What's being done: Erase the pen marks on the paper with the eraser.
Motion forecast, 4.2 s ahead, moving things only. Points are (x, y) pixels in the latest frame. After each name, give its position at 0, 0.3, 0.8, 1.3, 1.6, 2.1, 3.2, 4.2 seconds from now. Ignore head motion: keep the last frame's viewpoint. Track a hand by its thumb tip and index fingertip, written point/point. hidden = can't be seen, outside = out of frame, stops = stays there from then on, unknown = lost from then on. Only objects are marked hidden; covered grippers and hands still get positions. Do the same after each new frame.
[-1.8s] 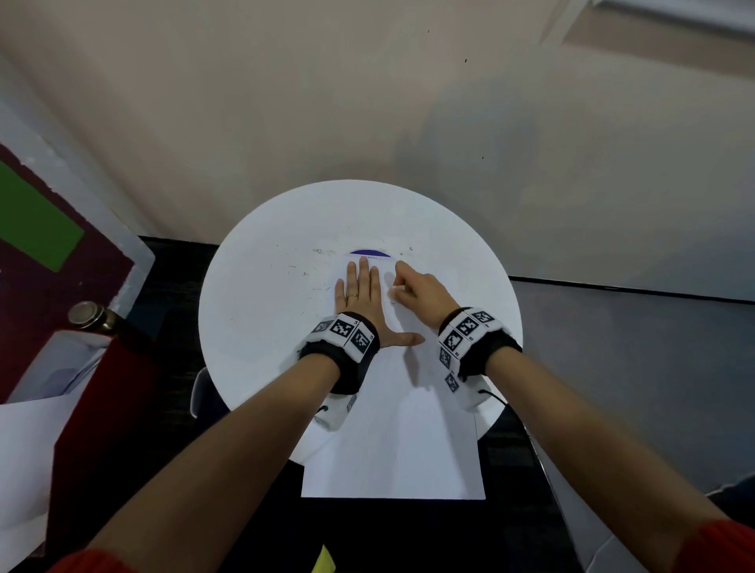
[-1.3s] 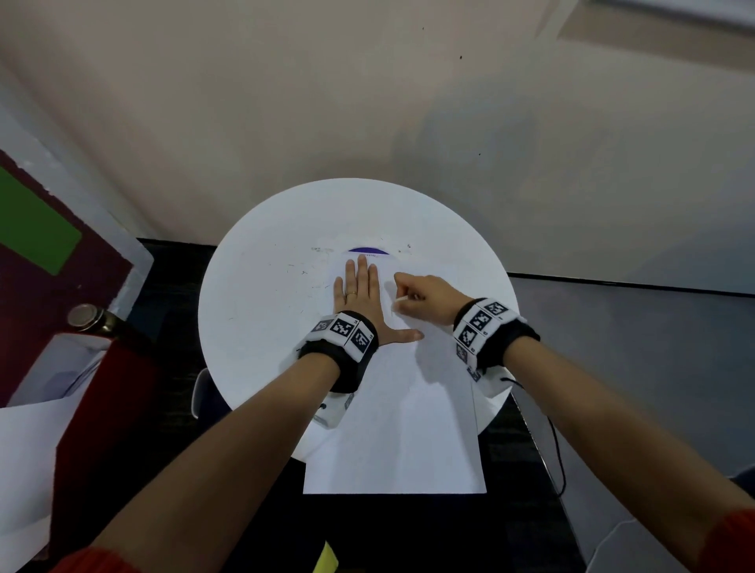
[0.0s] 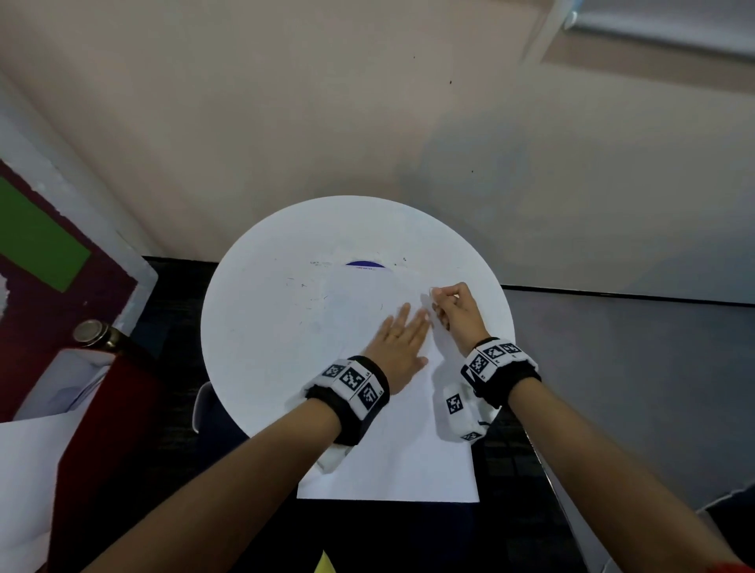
small white eraser: (433, 299) (431, 302) (412, 303) (407, 287) (415, 304) (417, 285) (422, 286) (450, 270)
left hand: (425, 354)/(424, 314) (369, 308)/(333, 277) (429, 347)/(387, 278) (430, 333)/(389, 277) (430, 340)/(389, 272) (433, 326)/(397, 275) (442, 336)/(402, 275) (442, 342)/(404, 278)
right hand: (435, 287)/(442, 295) (431, 292)/(439, 300) (408, 307)/(421, 307) (407, 290)/(416, 290) (414, 305)/(422, 303) (417, 290)/(425, 287) (422, 289)/(430, 287) (450, 267)/(456, 269)

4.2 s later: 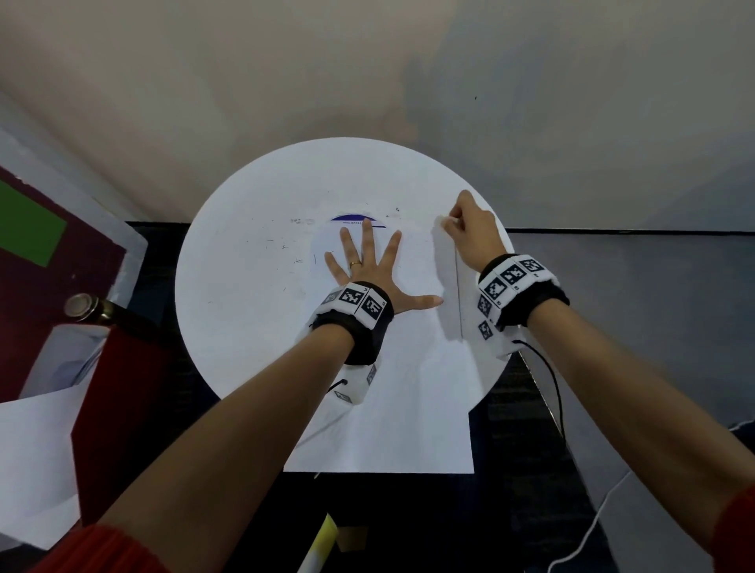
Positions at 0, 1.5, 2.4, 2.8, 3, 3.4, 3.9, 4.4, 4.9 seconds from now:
small white eraser: (447, 220) (430, 246) (421, 240) (431, 244) (432, 237) (428, 229) (446, 237) (440, 258) (437, 242)
left hand: (440, 301)/(397, 233) (452, 289)/(401, 229) (453, 290)/(399, 227) (455, 291)/(402, 228) (453, 290)/(405, 228) (450, 290)/(404, 229) (444, 289)/(424, 240) (448, 290)/(403, 229) (450, 291)/(404, 227)
right hand: (447, 217)/(454, 218) (436, 249)/(438, 246) (426, 244)/(429, 240) (434, 245)/(436, 243) (435, 238)/(437, 235) (430, 231)/(431, 228) (447, 236)/(451, 238) (441, 261)/(449, 259) (442, 244)/(442, 241)

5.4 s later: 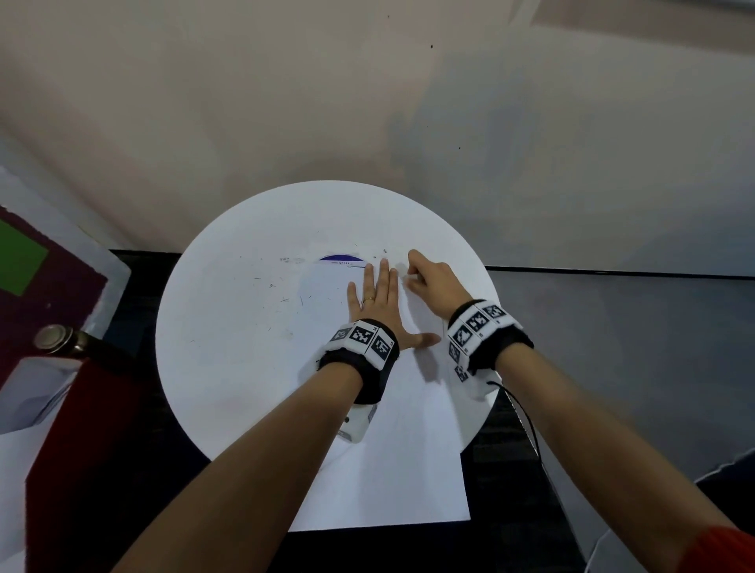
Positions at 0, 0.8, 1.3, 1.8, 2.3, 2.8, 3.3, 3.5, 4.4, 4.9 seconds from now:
small white eraser: (410, 278) (435, 261) (448, 287) (439, 302) (440, 303) (413, 293) (412, 303) (414, 315) (415, 297) (421, 301)
left hand: (437, 335)/(390, 268) (440, 338)/(390, 269) (437, 335)/(417, 279) (416, 319)/(419, 284) (348, 322)/(303, 288) (428, 338)/(395, 280) (430, 338)/(397, 278) (430, 338)/(396, 277) (434, 341)/(408, 277) (436, 343)/(407, 275)
right hand: (412, 279)/(415, 276) (437, 258)/(443, 262) (451, 284)/(454, 283) (448, 308)/(447, 304) (446, 306)/(444, 304) (413, 297)/(415, 295) (416, 306)/(414, 307) (418, 318)/(419, 321) (419, 302)/(420, 306) (423, 306)/(423, 309)

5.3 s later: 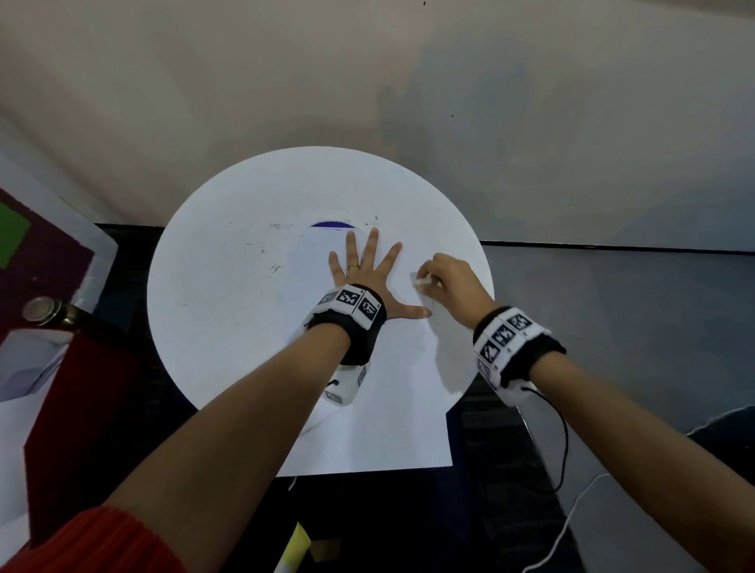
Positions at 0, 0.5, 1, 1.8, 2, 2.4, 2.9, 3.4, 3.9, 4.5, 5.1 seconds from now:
small white eraser: (421, 281) (415, 270) (405, 261) (418, 251) (419, 251) (418, 253) (419, 299) (420, 277) (416, 292) (407, 285) (401, 275)
left hand: (429, 311)/(398, 242) (430, 313)/(396, 240) (430, 314)/(396, 241) (382, 294)/(357, 258) (429, 320)/(431, 282) (393, 302)/(366, 245) (415, 330)/(392, 256) (417, 331)/(394, 255) (418, 332)/(391, 254) (420, 333)/(384, 252) (402, 319)/(376, 254)
right hand: (422, 286)/(422, 288) (414, 274)/(416, 278) (406, 265)/(405, 266) (417, 250)/(420, 253) (421, 253)/(419, 251) (414, 256)/(419, 259) (419, 301)/(425, 304) (418, 281)/(426, 286) (415, 296)/(417, 298) (402, 286)/(406, 286) (402, 278)/(411, 280)

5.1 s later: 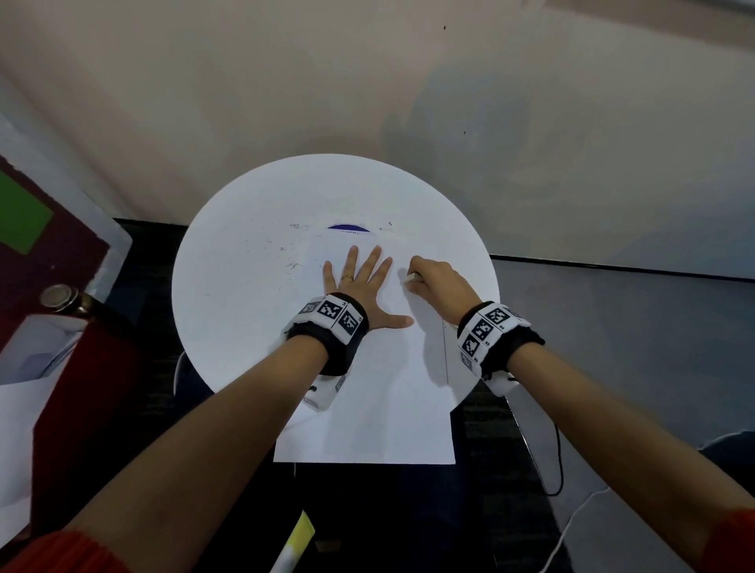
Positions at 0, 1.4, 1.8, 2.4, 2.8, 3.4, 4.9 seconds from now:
small white eraser: (412, 278) (398, 287) (400, 295) hidden hidden (400, 281) (388, 287)
left hand: (412, 319)/(389, 257) (415, 326)/(384, 252) (415, 326)/(384, 252) (415, 327)/(384, 253) (415, 325)/(385, 254) (385, 322)/(373, 255) (387, 328)/(382, 255)
right hand: (413, 280)/(421, 283) (403, 291)/(412, 294) (405, 297)/(413, 302) (401, 277)/(398, 279) (408, 291)/(414, 293) (400, 287)/(400, 286) (393, 295)/(392, 298)

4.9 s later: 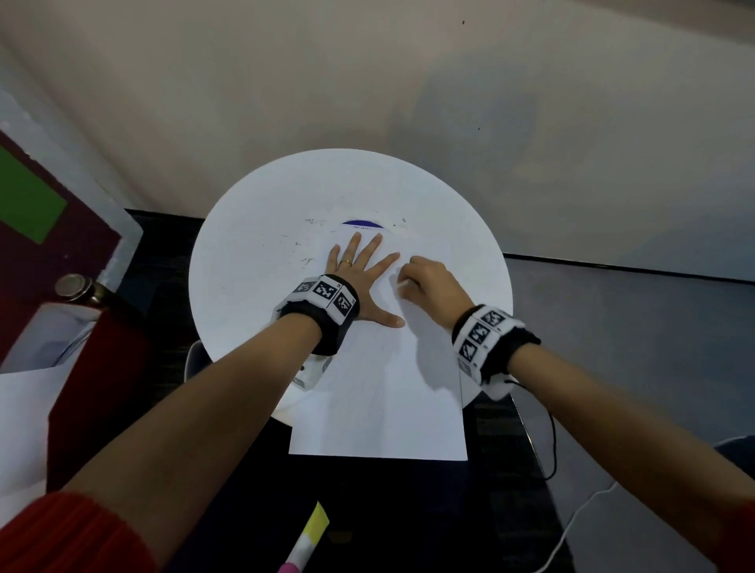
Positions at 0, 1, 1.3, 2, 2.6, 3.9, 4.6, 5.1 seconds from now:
white sheet of paper: (380, 331) (380, 331) (380, 331) (380, 331) (380, 331) (374, 337) (406, 333) (403, 334)
small white eraser: (402, 284) (399, 273) (403, 282) (445, 263) (443, 263) (364, 315) (386, 317) (382, 305)
left hand: (400, 324)/(396, 252) (400, 325)/(394, 251) (400, 324)/(394, 252) (416, 325)/(411, 284) (346, 284)/(313, 247) (378, 341)/(361, 258) (370, 349)/(359, 264) (365, 352)/(365, 264)
right hand: (407, 291)/(406, 295) (401, 279)/(398, 281) (406, 285)/(407, 288) (443, 258)/(447, 265) (440, 258)/(444, 264) (364, 321)/(368, 322) (387, 322)/(391, 323) (382, 310)/(385, 312)

